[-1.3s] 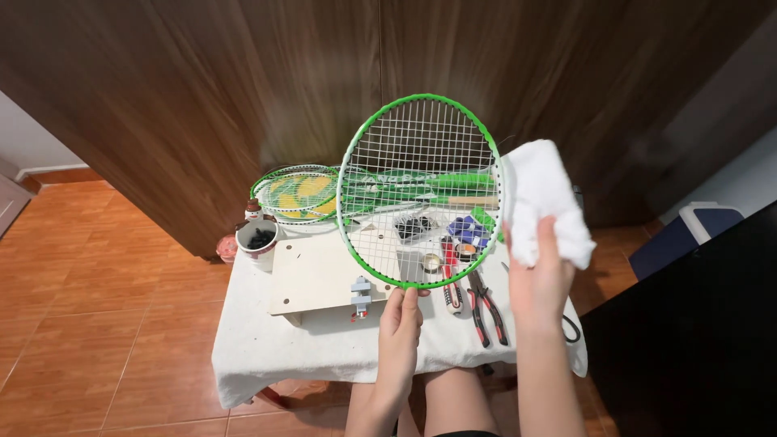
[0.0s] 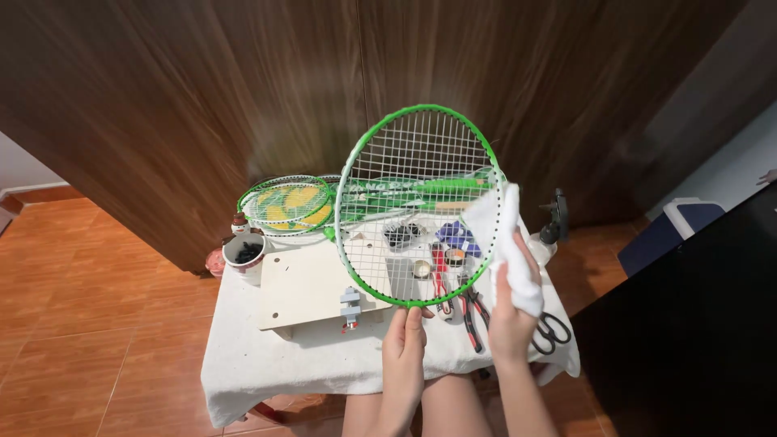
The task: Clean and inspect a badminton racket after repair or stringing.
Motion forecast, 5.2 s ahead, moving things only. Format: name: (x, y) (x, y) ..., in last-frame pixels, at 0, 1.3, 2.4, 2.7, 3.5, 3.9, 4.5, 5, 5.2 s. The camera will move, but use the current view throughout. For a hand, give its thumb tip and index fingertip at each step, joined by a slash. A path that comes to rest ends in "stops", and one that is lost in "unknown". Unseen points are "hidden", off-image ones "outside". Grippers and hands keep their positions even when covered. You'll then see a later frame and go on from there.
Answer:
green and white badminton racket with black shaft: (420, 208) (427, 209) (408, 210) (396, 188) (393, 166) (401, 194) (407, 200) (401, 201) (425, 195)
white cleaning cloth: (506, 240) (519, 212) (542, 229) (479, 291) (544, 271) (418, 272) (408, 275) (511, 233) (521, 247)
left hand: (412, 311)/(430, 320) (415, 316)/(433, 326) (403, 309)/(421, 320) (391, 295)/(408, 309) (379, 289)/(393, 287) (398, 304)/(402, 292) (400, 306)/(404, 295) (394, 306)/(402, 297) (400, 306)/(412, 303)
right hand: (514, 258)/(526, 229) (524, 175)/(514, 178) (568, 237)/(561, 209) (453, 334)/(468, 307) (566, 286)/(571, 254) (413, 313)/(408, 302) (412, 311)/(401, 305) (521, 244)/(531, 226) (541, 245)/(540, 222)

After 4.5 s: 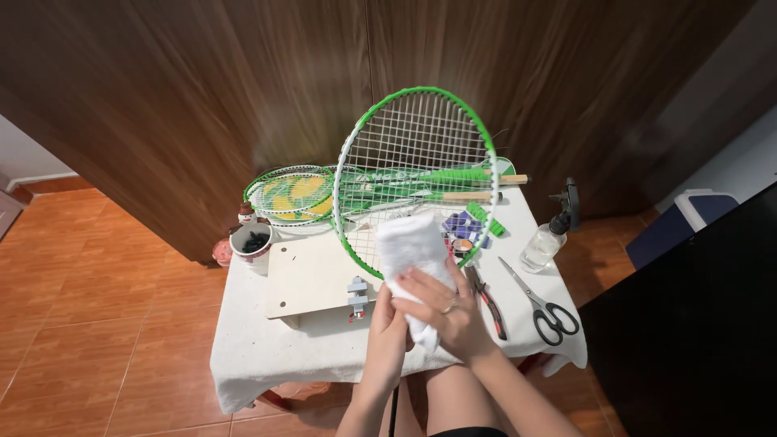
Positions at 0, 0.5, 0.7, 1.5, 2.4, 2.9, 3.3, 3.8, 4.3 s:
green and white badminton racket with black shaft: (414, 189) (409, 190) (433, 184) (443, 185) (441, 184) (442, 184) (441, 184) (447, 191) (441, 193)
white cleaning cloth: (414, 265) (520, 224) (529, 239) (502, 248) (503, 246) (504, 245) (501, 242) (453, 269) (592, 179)
left hand: (406, 296)/(410, 284) (399, 295)/(408, 287) (406, 295)/(417, 292) (397, 283)/(392, 265) (393, 276)/(403, 258) (389, 269)/(418, 254) (402, 281)/(422, 261) (421, 308)/(431, 295) (419, 311)/(434, 301)
right hand: (417, 300)/(407, 294) (529, 235)/(540, 216) (550, 236)/(550, 213) (530, 235)/(528, 212) (530, 234)/(528, 211) (531, 233)/(529, 211) (528, 229)/(527, 207) (447, 305)/(450, 295) (606, 179)/(621, 157)

